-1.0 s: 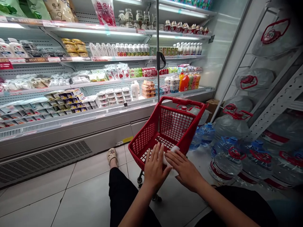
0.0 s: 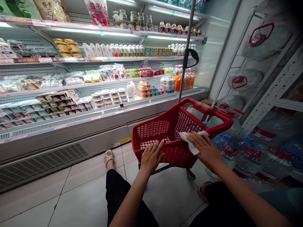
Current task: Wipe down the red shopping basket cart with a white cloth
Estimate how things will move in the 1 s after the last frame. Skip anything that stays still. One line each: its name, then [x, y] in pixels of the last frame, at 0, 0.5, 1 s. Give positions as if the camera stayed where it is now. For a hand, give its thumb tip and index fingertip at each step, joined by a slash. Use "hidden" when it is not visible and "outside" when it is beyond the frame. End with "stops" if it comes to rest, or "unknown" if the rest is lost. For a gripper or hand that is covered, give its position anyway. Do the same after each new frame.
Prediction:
white cloth: [193, 140] [204, 135] [201, 138]
left hand: [163, 153]/[164, 140] [181, 153]/[178, 140] [174, 153]/[175, 139]
right hand: [196, 147]/[187, 136] [202, 144]/[196, 132] [206, 147]/[196, 136]

